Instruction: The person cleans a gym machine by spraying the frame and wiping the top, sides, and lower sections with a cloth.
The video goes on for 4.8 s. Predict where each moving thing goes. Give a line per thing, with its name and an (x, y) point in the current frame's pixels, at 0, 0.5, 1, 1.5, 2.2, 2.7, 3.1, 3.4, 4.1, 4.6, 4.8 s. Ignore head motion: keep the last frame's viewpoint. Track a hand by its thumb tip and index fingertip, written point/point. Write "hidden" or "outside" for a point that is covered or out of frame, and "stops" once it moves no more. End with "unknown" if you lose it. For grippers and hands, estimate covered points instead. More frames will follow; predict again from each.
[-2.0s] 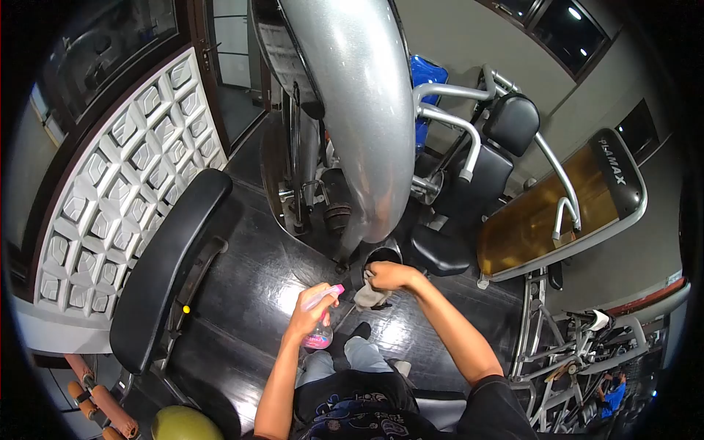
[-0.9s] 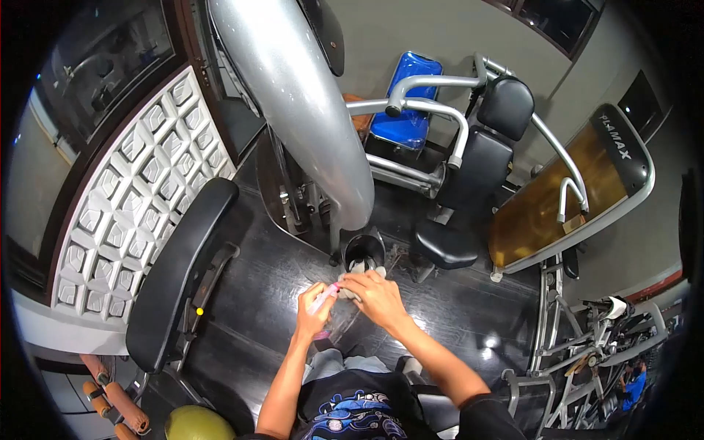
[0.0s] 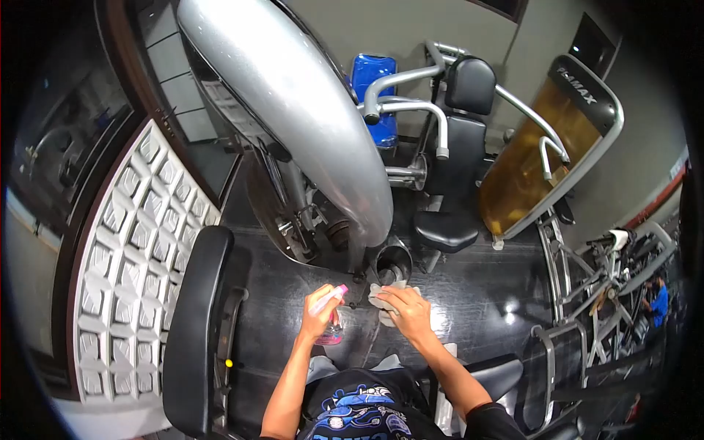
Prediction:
clear spray bottle with pink nozzle: (329, 317) (313, 303) (310, 299) (308, 296) (296, 299) (298, 302) (316, 294) (319, 298) (319, 285) (314, 278) (306, 274)
gray cleaning cloth: (388, 301) (379, 295) (368, 289) (369, 288) (372, 255) (345, 294) (356, 320) (358, 313) (354, 313) (339, 306) (345, 272)
left hand: (338, 293)/(340, 303) (332, 287)/(331, 295) (330, 284)/(329, 291) (327, 280)/(329, 287) (311, 280)/(313, 287) (312, 283)/(314, 291) (328, 273)/(329, 280) (333, 275)/(333, 279) (337, 266)/(334, 274) (333, 258)/(331, 267) (324, 253)/(323, 259)
right hand: (392, 310)/(379, 296) (381, 306)/(373, 292) (368, 293)/(366, 278) (361, 296)/(356, 287) (356, 267)/(357, 265) (350, 299)/(349, 285) (372, 314)/(370, 297) (353, 326)/(369, 300) (358, 314)/(366, 308) (353, 304)/(361, 298) (340, 266)/(359, 269)

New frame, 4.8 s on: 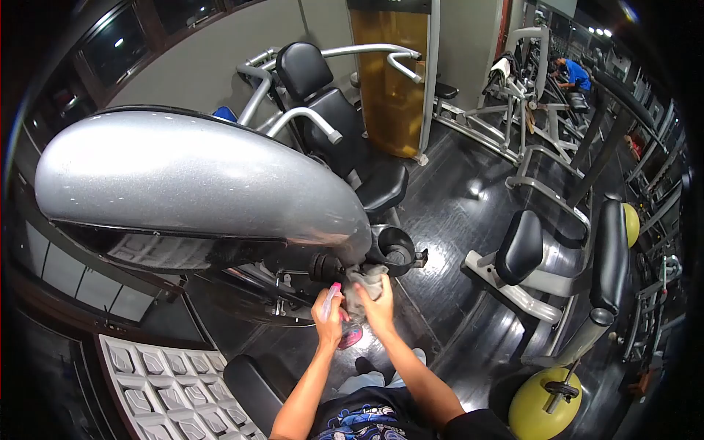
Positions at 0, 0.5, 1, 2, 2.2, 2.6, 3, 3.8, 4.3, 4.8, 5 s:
clear spray bottle with pink nozzle: (342, 320) (328, 324) (333, 323) (335, 320) (337, 321) (348, 315) (356, 308) (365, 325) (363, 314) (353, 310) (347, 312)
gray cleaning cloth: (364, 288) (357, 278) (363, 280) (379, 238) (377, 257) (378, 249) (378, 251) (367, 248) (369, 231) (363, 247) (360, 261)
left hand: (337, 293)/(341, 298) (324, 298)/(328, 300) (332, 298)/(336, 302) (333, 295)/(337, 299) (334, 294)/(341, 297) (339, 290)/(346, 294) (338, 290)/(346, 291) (347, 308)/(352, 307) (344, 296)/(353, 298) (337, 296)/(345, 295) (334, 294)/(342, 293)
right hand: (357, 288)/(370, 275) (346, 278)/(361, 275) (354, 275)/(369, 271) (369, 244)/(382, 229) (371, 249)/(381, 239) (373, 242)/(381, 232) (372, 261)/(379, 237) (360, 262)/(358, 241) (362, 244)/(365, 221) (365, 262)/(354, 249) (362, 271)/(345, 259)

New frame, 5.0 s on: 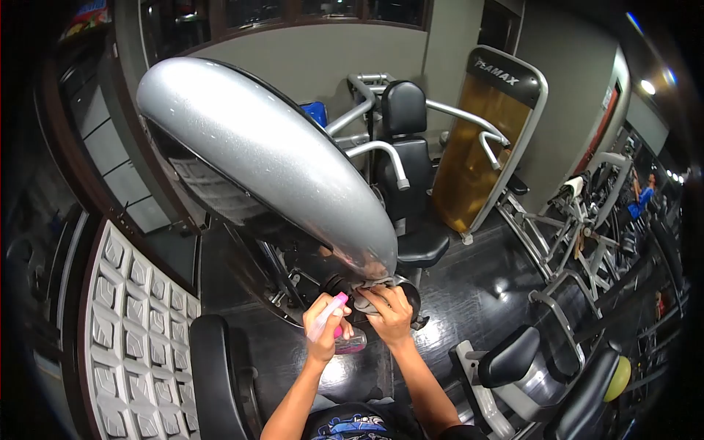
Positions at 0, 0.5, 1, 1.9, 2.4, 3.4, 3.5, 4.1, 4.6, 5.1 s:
clear spray bottle with pink nozzle: (340, 329) (322, 328) (302, 327) (315, 319) (299, 318) (278, 313) (274, 312) (250, 300) (242, 292) (248, 284)
gray cleaning cloth: (372, 296) (357, 291) (354, 291) (368, 282) (385, 264) (373, 256) (370, 262) (352, 256) (338, 259) (355, 252)
left hand: (338, 310)/(344, 313) (322, 308)/(330, 313) (305, 312)/(315, 315) (319, 298)/(330, 301) (302, 300)/(307, 304) (285, 292)/(291, 296) (279, 291)/(288, 295) (261, 280)/(271, 286) (255, 275)/(263, 284) (262, 267)/(267, 272)
right hand: (369, 305)/(361, 289) (353, 300)/(346, 281) (354, 300)/(347, 281) (351, 297)/(375, 273) (367, 275)/(390, 251) (359, 264)/(370, 246) (354, 271)/(364, 253) (338, 267)/(343, 239) (332, 265)/(336, 239) (338, 237)/(380, 220)

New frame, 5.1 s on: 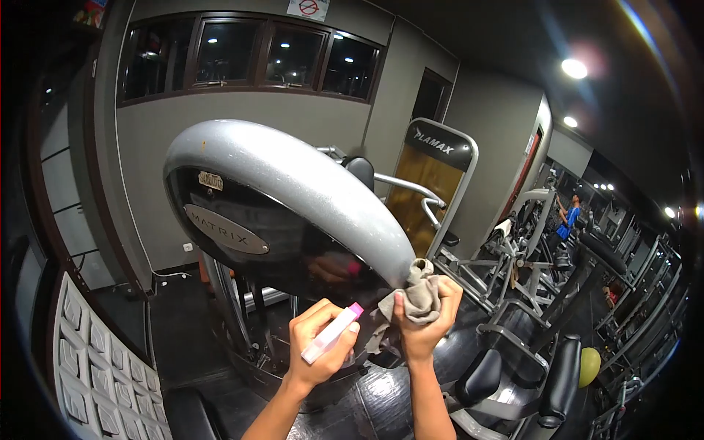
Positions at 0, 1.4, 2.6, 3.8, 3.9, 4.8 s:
clear spray bottle with pink nozzle: (334, 340) (318, 330) (300, 325) (289, 315) (290, 312) (295, 297)
gray cleaning cloth: (414, 299) (366, 324) (352, 326) (380, 289) (383, 296) (401, 272)
left hand: (353, 322)/(348, 328) (335, 318)/(332, 322) (315, 310)/(318, 310) (307, 296)/(311, 299) (308, 294)/(312, 297) (314, 275)/(315, 274)
right hand: (396, 293)/(430, 276) (354, 324)/(367, 309) (343, 332)/(349, 311) (370, 288)/(384, 266) (377, 297)/(393, 270) (394, 272)/(401, 240)

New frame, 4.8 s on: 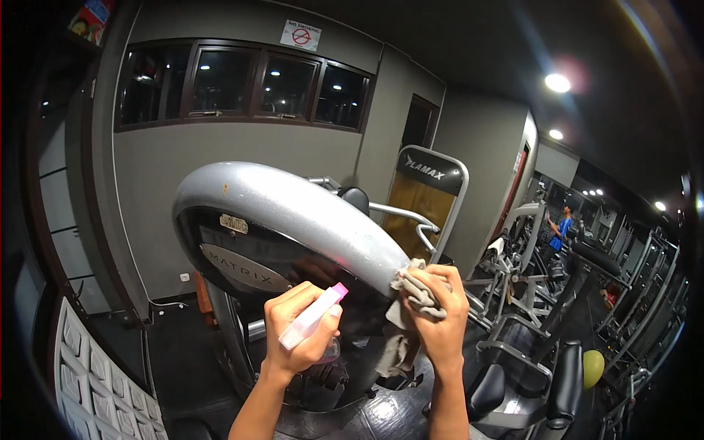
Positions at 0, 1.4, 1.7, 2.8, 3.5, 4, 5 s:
clear spray bottle with pink nozzle: (319, 330) (304, 315) (277, 303) (270, 297) (278, 309) (276, 327) (264, 333)
gray cleaning cloth: (411, 301) (417, 291) (411, 282) (400, 296) (347, 313) (327, 326) (355, 351)
left hand: (336, 310)/(335, 309) (333, 286)/(324, 295) (303, 277)/(302, 287) (294, 287)/(295, 292) (292, 296)/(297, 303) (290, 311)/(296, 319) (280, 323)/(283, 330)
right hand: (405, 301)/(410, 273) (418, 283)/(429, 257) (406, 284)/(419, 253) (383, 296)/(399, 266) (332, 316)/(348, 289) (317, 328)/(329, 305) (340, 341)/(366, 335)

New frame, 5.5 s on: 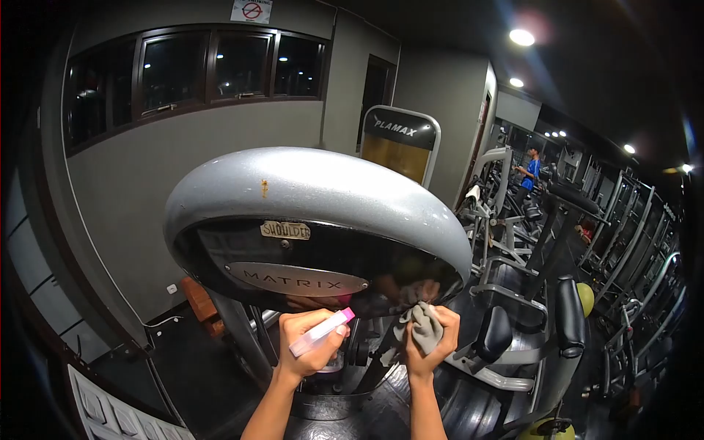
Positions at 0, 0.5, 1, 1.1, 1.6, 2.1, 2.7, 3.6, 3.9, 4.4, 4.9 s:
clear spray bottle with pink nozzle: (324, 342) (303, 343) (293, 336) (290, 334) (291, 333) (294, 326) (290, 309) (289, 301) (268, 306) (208, 294) (202, 267)
gray cleaning cloth: (420, 329) (402, 333) (391, 326) (357, 331) (359, 320) (384, 297) (416, 245) (415, 204) (405, 209) (311, 169) (336, 172)
left hand: (342, 326)/(345, 331) (323, 331)/(321, 331) (310, 324)/(314, 322) (309, 322)/(315, 319) (304, 317)/(313, 320) (298, 304)/(312, 305) (295, 275)/(307, 275) (294, 230)/(302, 238) (276, 219)/(283, 242) (212, 223)/(233, 230) (208, 230)/(236, 233)
right hand: (404, 322)/(428, 312) (385, 328)/(406, 313) (371, 322)/(395, 304) (342, 334)/(361, 311) (346, 324)/(362, 296) (364, 299)/(386, 263) (401, 253)/(412, 222) (407, 214)/(407, 178) (401, 225)/(397, 184) (305, 183)/(308, 145) (321, 189)/(328, 150)

